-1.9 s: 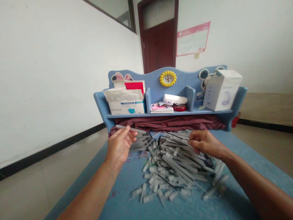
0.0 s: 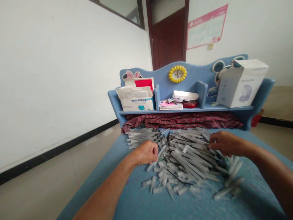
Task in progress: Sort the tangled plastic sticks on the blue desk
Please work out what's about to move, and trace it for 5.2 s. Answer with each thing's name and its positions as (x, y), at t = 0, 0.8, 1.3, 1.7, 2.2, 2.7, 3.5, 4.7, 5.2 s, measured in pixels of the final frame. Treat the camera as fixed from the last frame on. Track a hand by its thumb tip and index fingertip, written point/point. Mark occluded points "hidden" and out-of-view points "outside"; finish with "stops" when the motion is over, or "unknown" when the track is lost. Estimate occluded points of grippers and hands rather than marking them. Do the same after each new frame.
translucent gray plastic stick: (158, 156) (152, 154) (152, 154) (152, 154) (152, 154) (152, 154) (152, 154) hidden hidden
left hand: (157, 161)/(156, 159) (144, 149)/(147, 150) (151, 146)/(152, 148) (174, 154)/(179, 151) (173, 155)/(175, 156) (173, 157)/(174, 159) (173, 156)/(172, 162) (171, 154)/(173, 157) (171, 154)/(173, 158)
right hand: (209, 146)/(213, 150) (207, 142)/(212, 147) (198, 137)/(201, 143) (188, 143)/(197, 156) (186, 147)/(197, 158) (186, 150)/(192, 157) (187, 150)/(190, 158) (185, 147)/(187, 147) (188, 150)/(190, 147)

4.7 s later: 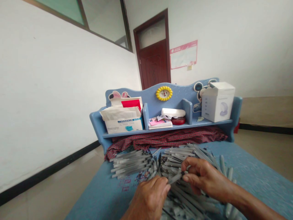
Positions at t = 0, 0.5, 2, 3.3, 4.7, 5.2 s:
translucent gray plastic stick: (171, 180) (172, 181) (173, 179) (160, 173) (157, 217) (160, 182)
left hand: (166, 188)/(169, 192) (167, 188)/(169, 192) (170, 187)/(172, 186) (159, 169)/(160, 164) (159, 208)/(157, 204) unknown
right hand: (181, 177)/(183, 176) (185, 180)/(186, 175) (188, 171)/(190, 177) (177, 203)/(182, 211) unknown

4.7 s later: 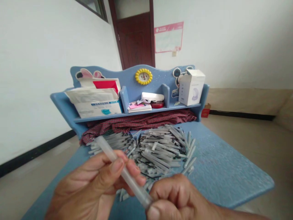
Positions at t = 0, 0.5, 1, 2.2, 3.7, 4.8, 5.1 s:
translucent gray plastic stick: (125, 174) (133, 154) (136, 143) (150, 142) stops

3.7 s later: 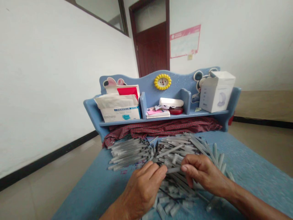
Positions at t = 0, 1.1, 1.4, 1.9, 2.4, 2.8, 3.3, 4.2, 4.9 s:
translucent gray plastic stick: (168, 171) (169, 168) (168, 169) (170, 177) (169, 177) (149, 163) (151, 160) (146, 159) (144, 158)
left hand: (162, 178)/(168, 172) (162, 177)/(168, 171) (164, 177)/(168, 171) (166, 180)/(167, 195) (168, 180)/(170, 187) (153, 167)/(154, 170) (152, 163)/(154, 161) (152, 155)/(152, 154) (147, 154)/(149, 151)
right hand: (181, 167)/(188, 179) (181, 168)/(180, 165) (181, 165)/(186, 175) (184, 174)/(185, 173) (182, 167)/(184, 164) (194, 142)/(197, 140) (194, 143)/(195, 142) (215, 147)/(214, 149) (211, 140)/(212, 144)

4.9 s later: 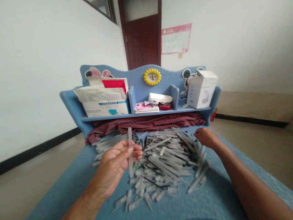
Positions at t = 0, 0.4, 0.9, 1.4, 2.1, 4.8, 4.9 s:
translucent gray plastic stick: (130, 152) (130, 155) (125, 154) (45, 133) hidden hidden hidden
left hand: (134, 148)/(136, 146) (132, 151)/(133, 148) (126, 150)/(129, 145) (57, 121)/(59, 121) (149, 144)/(149, 146) (133, 161)/(137, 158) (137, 163)/(141, 160)
right hand: (195, 134)/(196, 138) (157, 179)/(154, 173) (127, 172)/(130, 188) outside (208, 141)/(202, 140) outside outside

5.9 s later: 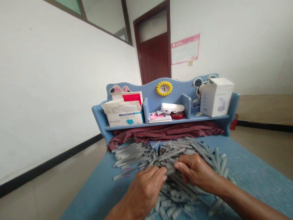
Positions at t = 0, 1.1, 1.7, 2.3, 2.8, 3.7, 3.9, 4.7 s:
translucent gray plastic stick: (168, 172) (167, 172) (168, 173) (152, 162) (148, 160) (143, 175) (148, 168) (159, 161)
left hand: (164, 179)/(167, 180) (165, 176)/(167, 185) (167, 178)/(171, 180) (152, 165)/(154, 166) (150, 163)/(151, 161) (153, 161)/(152, 162) (152, 156)/(151, 158) (162, 144)/(160, 147)
right hand: (175, 167)/(184, 178) (179, 170)/(180, 167) (179, 167)/(180, 163) (191, 145)/(193, 141) (192, 143)/(192, 142) (214, 149)/(217, 153) (210, 146)/(213, 150) (164, 185)/(166, 207)

